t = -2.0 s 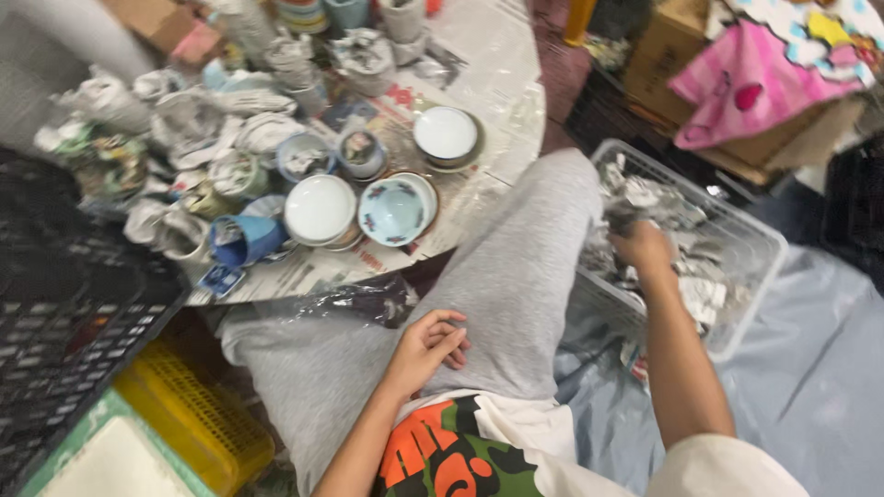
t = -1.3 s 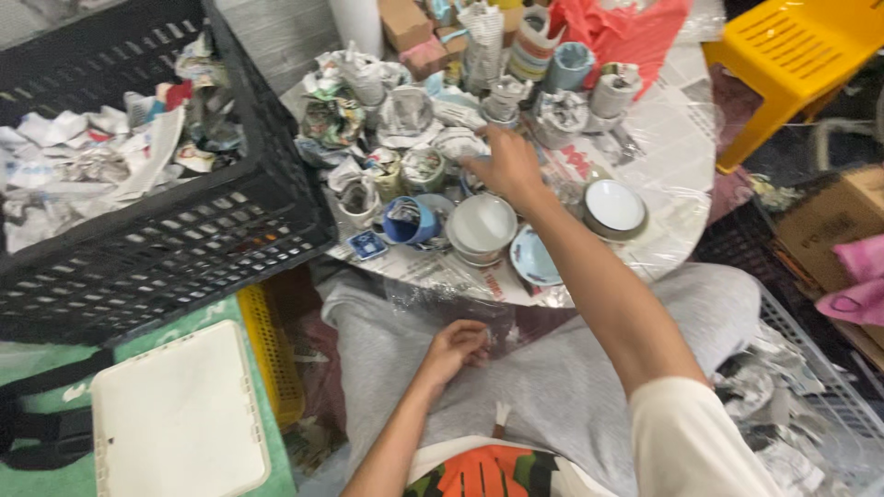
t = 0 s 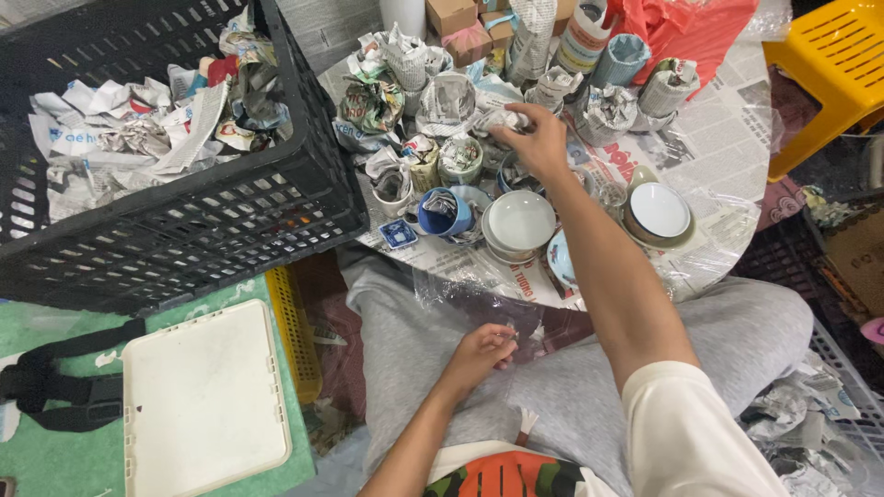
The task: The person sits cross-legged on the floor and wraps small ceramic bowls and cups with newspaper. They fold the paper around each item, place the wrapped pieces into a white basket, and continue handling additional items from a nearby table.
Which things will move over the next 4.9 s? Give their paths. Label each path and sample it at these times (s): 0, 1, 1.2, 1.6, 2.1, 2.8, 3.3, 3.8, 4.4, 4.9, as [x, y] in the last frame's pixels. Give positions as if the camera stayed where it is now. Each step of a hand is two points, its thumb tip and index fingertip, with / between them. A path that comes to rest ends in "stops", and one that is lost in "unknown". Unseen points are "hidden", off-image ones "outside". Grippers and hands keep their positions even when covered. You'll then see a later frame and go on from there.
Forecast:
small gray-green ceramic bowl: hidden hidden hidden hidden hidden hidden hidden [484, 294] [514, 309] [527, 307]
newspaper piece with round blue logo: [501, 120] [506, 317] [495, 316] [500, 316] [487, 300] [494, 305] [491, 299] [474, 302] [504, 322] [516, 333]
left hand: [513, 346]/[514, 335] [506, 327]/[499, 289] [467, 302]/[479, 295] [465, 296]/[493, 291] [491, 311]/[506, 304] [497, 322]/[495, 299] [482, 313]/[480, 296] [469, 311]/[470, 297] [494, 331]/[500, 311] [506, 343]/[504, 316]
right hand: [496, 131]/[510, 107] [522, 323]/[524, 312] [521, 321]/[523, 310] [522, 321]/[522, 310] [515, 330]/[532, 293] [563, 295]/[579, 280] [559, 305]/[569, 290] [546, 364]/[538, 363] [540, 319]/[546, 313] [553, 309]/[550, 303]

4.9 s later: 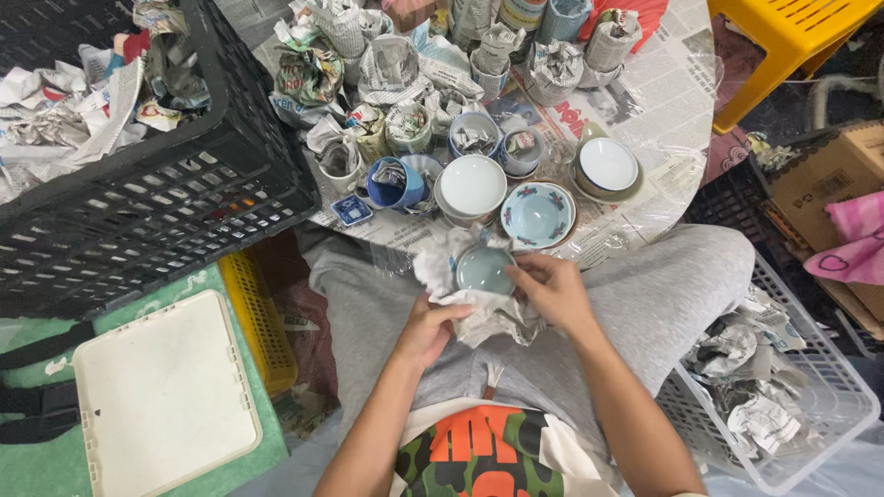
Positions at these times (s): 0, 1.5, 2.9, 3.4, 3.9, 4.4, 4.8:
small gray-green ceramic bowl: [485, 272] [476, 179] stops
newspaper piece with round blue logo: [479, 301] [480, 303] [482, 302] [505, 298] [493, 332] [510, 361] [509, 329]
left hand: [467, 309]/[465, 284] [462, 307]/[458, 286] [460, 299]/[456, 278] [448, 302]/[465, 298] [452, 314]/[468, 307] [455, 369]/[491, 342] [495, 334]/[513, 322]
right hand: [510, 272]/[508, 267] [498, 173]/[507, 159] [516, 297]/[509, 272] [532, 294]/[550, 226] [539, 301]/[527, 287] [548, 317]/[547, 325] [545, 266]/[532, 242]

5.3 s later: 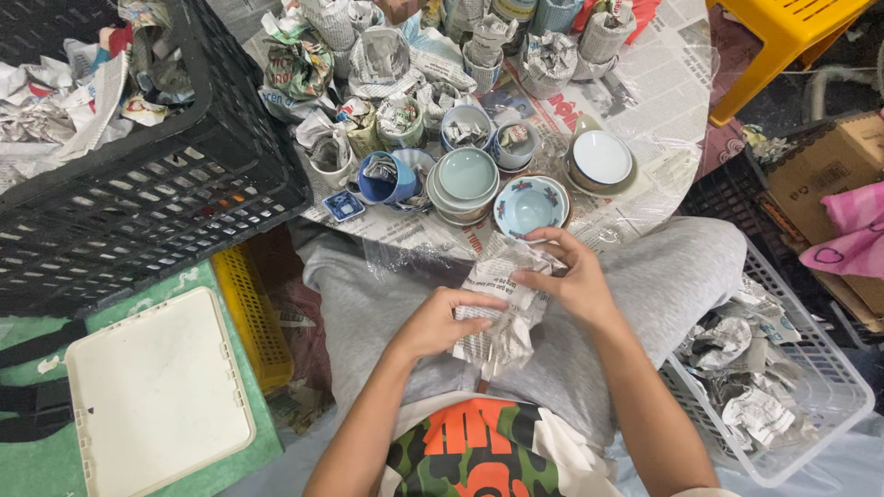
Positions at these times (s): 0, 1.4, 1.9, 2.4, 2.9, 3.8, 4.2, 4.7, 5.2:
newspaper piece with round blue logo: [503, 304] [505, 272] [496, 291] [484, 285] [502, 287] [729, 381] [725, 373] [711, 360] [708, 331]
left hand: [488, 326]/[504, 306] [454, 282]/[462, 274] [484, 315]/[491, 273] [474, 305]/[475, 278] [493, 288]/[499, 283] [595, 397]/[602, 384] [579, 389]/[587, 380] [585, 386]/[593, 377] [573, 369]/[581, 362]
right hand: [521, 280]/[527, 237] [513, 272]/[526, 229] [507, 277]/[515, 243] [497, 308]/[488, 266] [522, 284]/[514, 273] [739, 394]/[738, 376] [740, 380]/[735, 365] [716, 363]/[709, 349] [707, 339]/[706, 337]

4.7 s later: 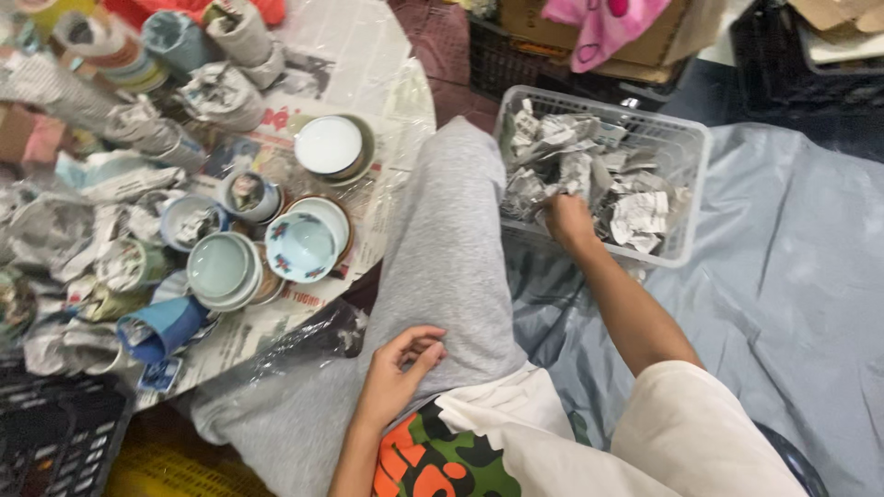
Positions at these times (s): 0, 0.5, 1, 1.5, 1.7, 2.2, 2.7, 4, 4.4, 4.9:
newspaper piece with round blue logo: [547, 210] [527, 192] [521, 202] hidden hidden hidden hidden hidden hidden hidden
newspaper piece with small blue label: [138, 127] [138, 127] [138, 127] [138, 127] [138, 127] [138, 127] [138, 127] [123, 130] [134, 133] [91, 107]
left hand: [438, 351]/[442, 334] [417, 348]/[422, 334] [400, 354]/[403, 338] [378, 350]/[381, 335] [373, 347]/[376, 331] [361, 367]/[359, 352] [361, 364]/[360, 350] [349, 364]/[348, 349] [327, 365]/[327, 346] [317, 366]/[312, 343]
right hand: [550, 210]/[540, 203] [531, 198]/[530, 197] [520, 208]/[521, 203] [475, 124]/[482, 110] [305, 117]/[301, 98] [228, 152]/[216, 128] [235, 151]/[231, 133] [143, 191]/[101, 160] [114, 200]/[109, 149] [83, 205]/[52, 114]

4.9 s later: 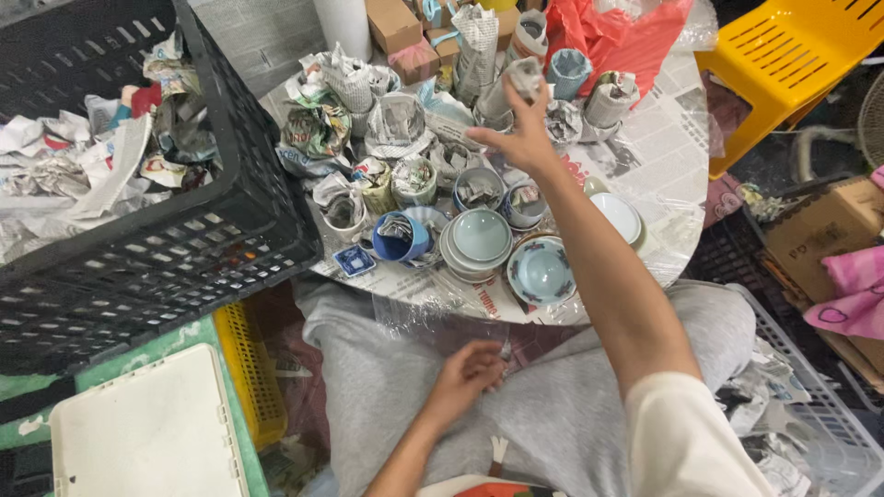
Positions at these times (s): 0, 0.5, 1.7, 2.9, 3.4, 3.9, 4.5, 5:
newspaper piece with small blue label: [512, 87] [495, 371] [481, 352] [485, 357] [501, 341] [536, 350] [560, 348] [583, 353]
small clear glass cup: hidden hidden hidden hidden hidden [489, 385] [500, 374] [493, 343]
left hand: [500, 370]/[501, 348] [459, 338]/[496, 339] [473, 353]/[481, 332] [463, 356]/[475, 333] [457, 354]/[459, 322] [484, 384]/[485, 359] [514, 395]/[510, 360] [494, 366]/[494, 319]
right hand: [471, 140]/[507, 80] [513, 366]/[504, 344] [496, 362]/[508, 316] [507, 357]/[506, 338] [536, 341]/[539, 324] [566, 335]/[581, 328] [604, 322]/[592, 309] [663, 342]/[633, 328]

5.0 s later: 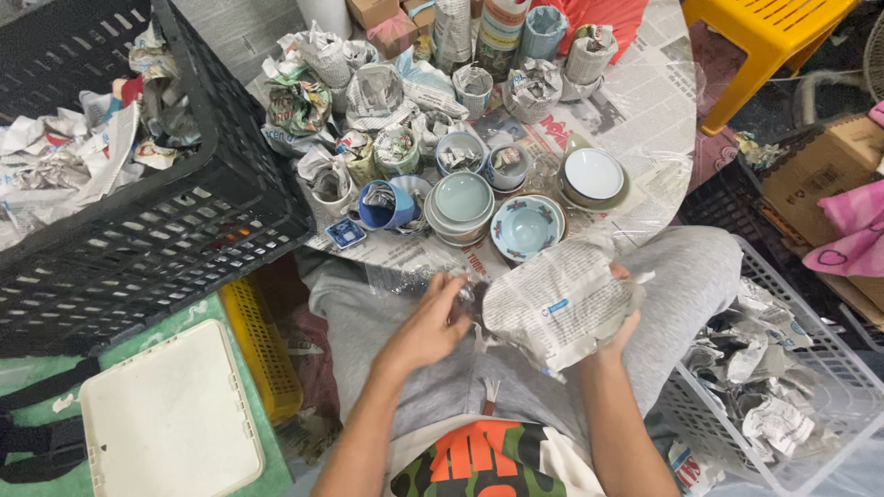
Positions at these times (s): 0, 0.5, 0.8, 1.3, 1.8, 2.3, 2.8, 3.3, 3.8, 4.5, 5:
newspaper piece with small blue label: [559, 304] [538, 322] [544, 318] [542, 319] [523, 329] [480, 332] [488, 321] [493, 328] [494, 327] [500, 331] [508, 294]
small clear glass cup: [466, 297] [544, 108] [542, 120] [540, 141] [538, 161] stops
left hand: [469, 320]/[468, 274] [541, 123]/[541, 92] [552, 124]/[568, 106] [538, 151]/[572, 127] [502, 325]/[510, 306] [454, 318]/[467, 303] [441, 322]/[459, 282] [462, 322]/[474, 314] [469, 344]/[478, 314] [462, 354]/[475, 339] [476, 322]/[478, 299]
right hand: [639, 288]/[610, 278] [601, 279]/[587, 281] [607, 281]/[594, 281] [601, 280]/[592, 281] [566, 272]/[555, 269] [519, 324]/[493, 269] [499, 313]/[508, 278] [522, 333]/[515, 325] [516, 340]/[506, 318] [534, 340]/[519, 333] [524, 340]/[517, 270]

